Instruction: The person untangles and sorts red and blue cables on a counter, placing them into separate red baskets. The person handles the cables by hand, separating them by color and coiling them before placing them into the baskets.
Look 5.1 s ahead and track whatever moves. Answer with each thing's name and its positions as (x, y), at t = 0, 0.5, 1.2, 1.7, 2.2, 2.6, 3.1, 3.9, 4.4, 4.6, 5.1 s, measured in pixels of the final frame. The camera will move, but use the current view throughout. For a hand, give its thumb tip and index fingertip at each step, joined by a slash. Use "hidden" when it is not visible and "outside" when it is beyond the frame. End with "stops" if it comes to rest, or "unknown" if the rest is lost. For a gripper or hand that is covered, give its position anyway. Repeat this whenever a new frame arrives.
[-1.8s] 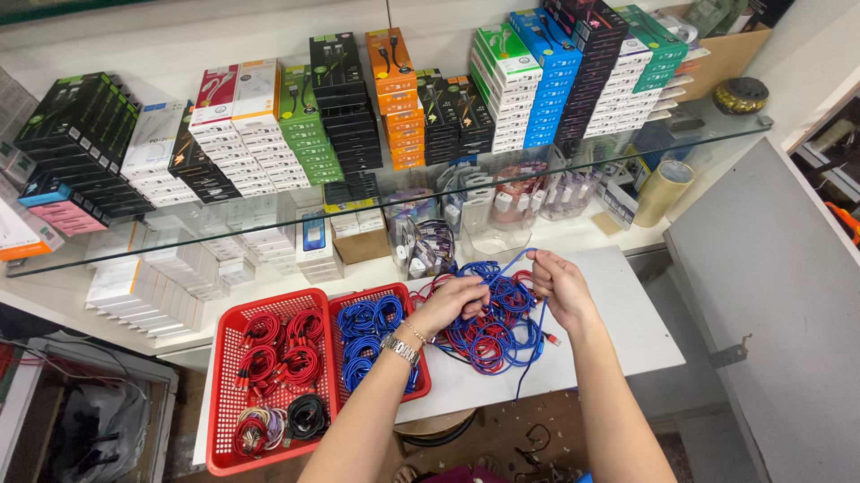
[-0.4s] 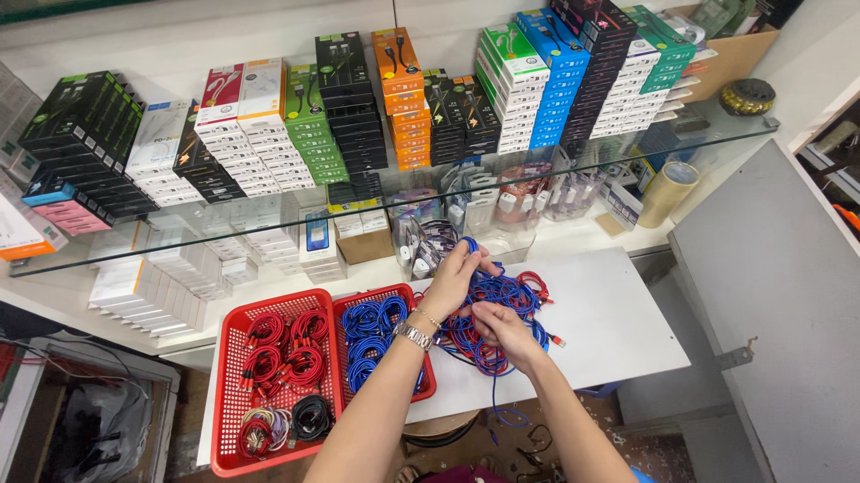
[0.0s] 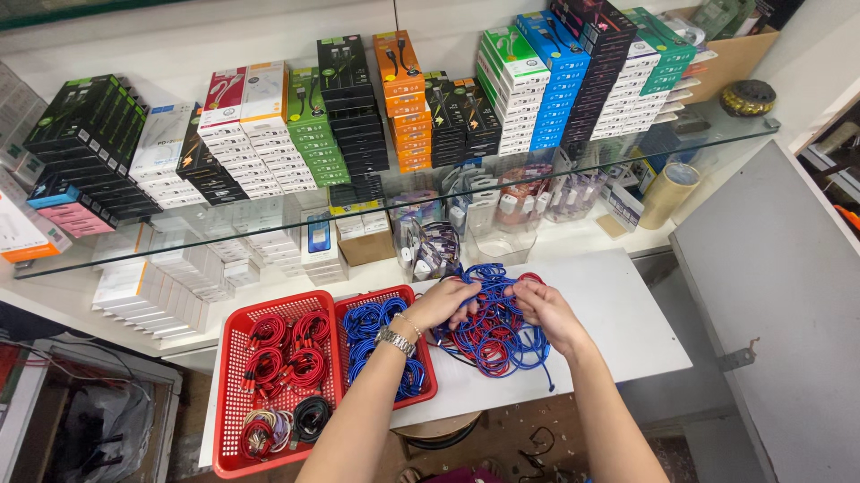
blue braided cable: (489, 282) (481, 278) (478, 260) (453, 278) (411, 270) (451, 278) (491, 290) (485, 300) (452, 273) (494, 300) (474, 287)
left hand: (477, 287)/(468, 313) (457, 257)/(465, 272) (460, 270)/(471, 285) (455, 273)/(458, 283) (427, 263)/(428, 268) (468, 274)/(469, 282) (495, 278)/(495, 298) (473, 299)/(488, 312) (465, 281)/(465, 282) (482, 303)/(479, 319) (465, 263)/(478, 265)
right hand: (516, 287)/(506, 296) (518, 290)/(501, 298) (512, 285)/(504, 289) (483, 302)/(481, 291) (504, 316)/(511, 322) (501, 319)/(499, 293) (499, 311)/(499, 284) (525, 269)/(523, 272) (478, 329)/(467, 335) (524, 295)/(511, 305) (491, 318)/(480, 326)

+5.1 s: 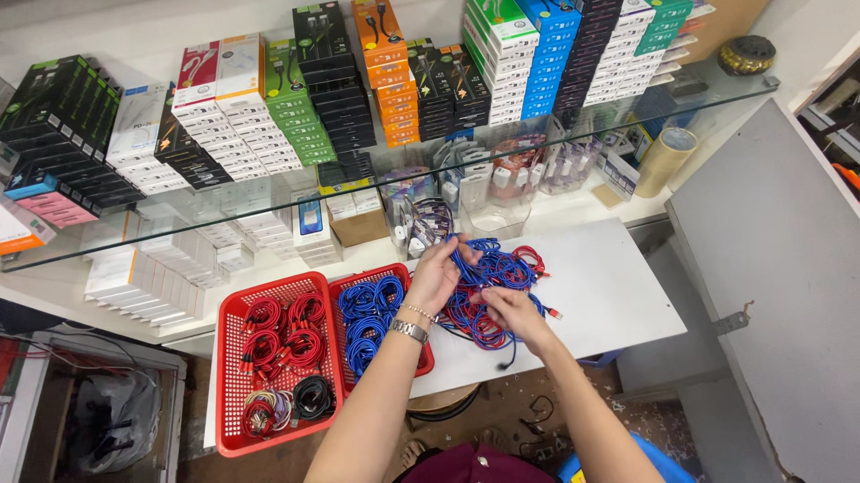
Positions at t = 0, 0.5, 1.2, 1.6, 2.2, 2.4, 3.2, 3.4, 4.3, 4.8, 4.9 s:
blue braided cable: (466, 264) (465, 295) (449, 248) (471, 263) (494, 272) (494, 275) (414, 299) (387, 311) (373, 307) (371, 296) (371, 296)
left hand: (456, 241)/(470, 242) (471, 294)/(461, 314) (455, 243)/(460, 247) (468, 265)/(472, 275) (485, 271)/(491, 267) (487, 272)/(488, 265) (393, 301)/(395, 292) (368, 313)/(367, 305) (361, 312)/(360, 308) (421, 282)/(419, 278) (435, 279)/(433, 275)
right hand: (485, 294)/(473, 303) (501, 289)/(502, 291) (462, 289)/(461, 287) (478, 278)/(482, 270) (497, 267)/(495, 261) (497, 268)/(498, 266) (425, 291)/(420, 292) (397, 305)/(396, 304) (372, 305)/(381, 304) (426, 276)/(430, 281) (444, 274)/(448, 276)

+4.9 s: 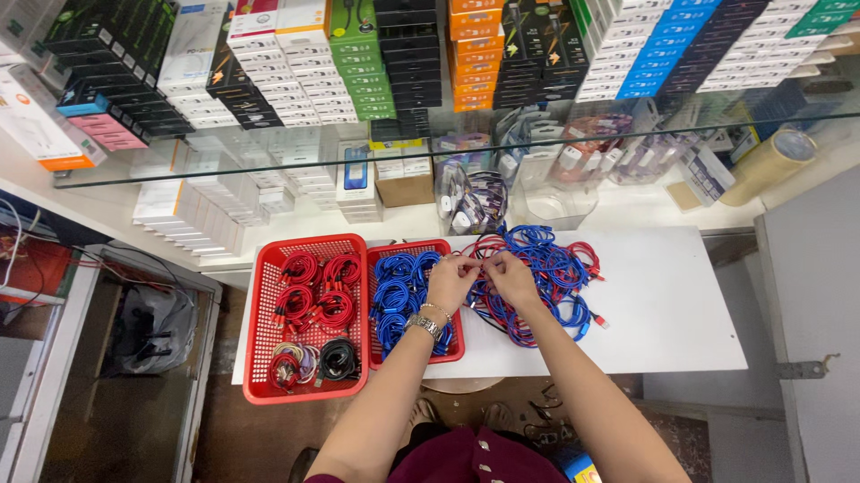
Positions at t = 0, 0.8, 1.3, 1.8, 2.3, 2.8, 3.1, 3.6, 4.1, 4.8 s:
blue braided cable: hidden (522, 267) (546, 237) (509, 256) (474, 271) (477, 266) (490, 261) (468, 256) (470, 264) (475, 242)
left hand: (477, 271)/(476, 266) (512, 287)/(506, 278) (489, 271)/(485, 262) (508, 280)/(500, 277) (458, 263)/(470, 262) (456, 266)/(461, 269) (439, 261)/(441, 263) (451, 268)/(458, 264) (447, 259)/(455, 256) (467, 276)/(453, 284)
right hand: (487, 265)/(490, 267) (535, 264)/(538, 262) (586, 212)/(573, 213) (547, 227)/(543, 221) (490, 277)/(484, 271) (497, 262)/(491, 265) (544, 240)/(538, 243) (481, 256)/(469, 256) (487, 248)/(483, 248) (507, 224)/(499, 227)

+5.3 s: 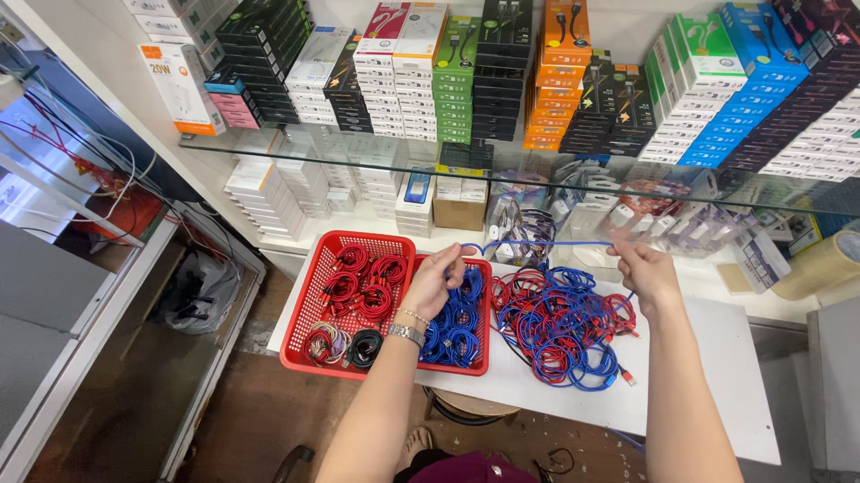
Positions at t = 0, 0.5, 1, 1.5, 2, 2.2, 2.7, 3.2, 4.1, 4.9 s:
blue braided cable: (524, 244) (507, 274) (533, 248) (482, 262) (490, 256) (492, 249) (518, 252) (514, 279) (520, 249) (532, 276)
left hand: (458, 245)/(477, 253) (497, 256)/(500, 277) (538, 305)/(540, 287) (491, 255)/(505, 268) (434, 244)/(451, 243) (444, 238)/(459, 240) (458, 241)/(473, 251) (516, 274)/(506, 300) (486, 261)/(493, 275) (526, 271)/(531, 285)
right hand: (620, 244)/(611, 253) (513, 276)/(505, 281) (570, 247)/(558, 251) (538, 288)/(527, 302) (589, 285)/(583, 299) (602, 299)/(594, 311) (607, 287)/(597, 286) (533, 274)/(529, 269) (575, 249)/(572, 245) (567, 259)/(557, 263)

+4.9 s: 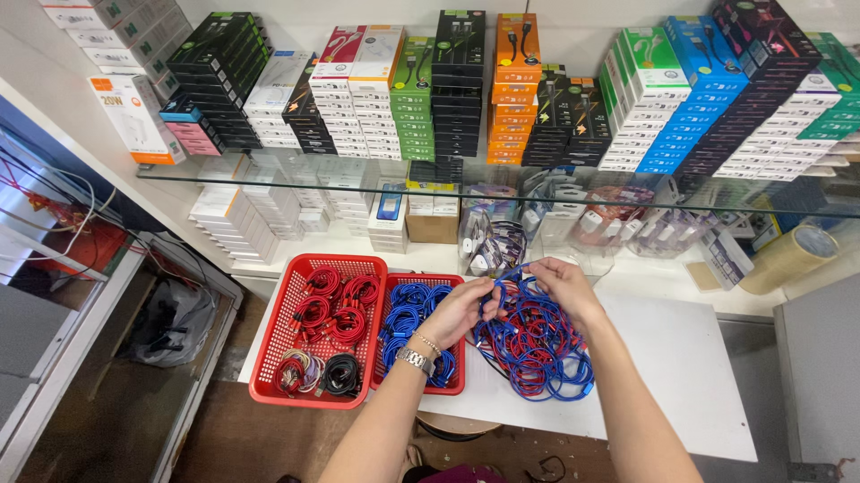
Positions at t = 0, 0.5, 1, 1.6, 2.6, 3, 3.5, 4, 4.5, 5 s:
blue braided cable: (499, 287) (467, 276) (458, 297) (472, 289) (439, 272) (441, 295) (458, 286) (476, 317) (446, 302) (465, 313)
left hand: (492, 283)/(498, 297) (477, 281)/(474, 283) (461, 314)/(439, 304) (460, 269)/(469, 279) (439, 273)/(430, 275) (443, 296)/(438, 311) (441, 260)/(447, 270) (481, 328)/(466, 319) (442, 317)/(436, 308) (472, 298)/(478, 316)
right hand: (532, 268)/(523, 272) (488, 320)/(479, 324) (554, 290)/(552, 294) (499, 303)/(490, 311) (565, 305)/(570, 304) (591, 297)/(592, 298) (480, 317)/(466, 325) (512, 317)/(511, 312) (581, 307)/(581, 304) (486, 309)/(482, 308)

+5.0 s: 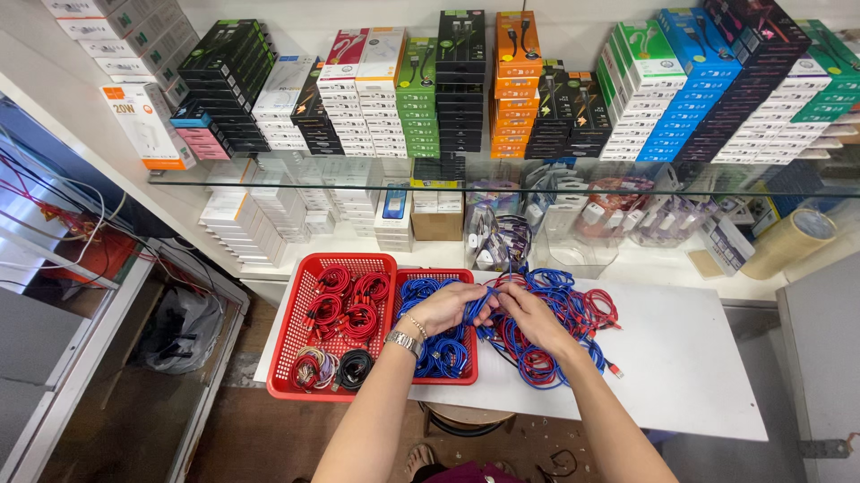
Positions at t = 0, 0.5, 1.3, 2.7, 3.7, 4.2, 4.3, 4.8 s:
blue braided cable: (478, 303) (476, 280) (494, 307) (495, 292) (502, 292) (454, 307) (447, 318) (442, 321)
left hand: (485, 288)/(492, 306) (473, 266)/(484, 274) (505, 290)/(504, 309) (486, 293)/(490, 295) (493, 303)/(494, 295) (442, 315)/(438, 306) (435, 327)/(431, 322) (437, 334)/(433, 334)
right hand: (499, 299)/(494, 298) (533, 269)/(533, 267) (542, 283)/(538, 281) (515, 285)/(505, 276) (511, 297)/(509, 279) (467, 311)/(458, 295) (457, 319)/(447, 307) (455, 327)/(450, 310)

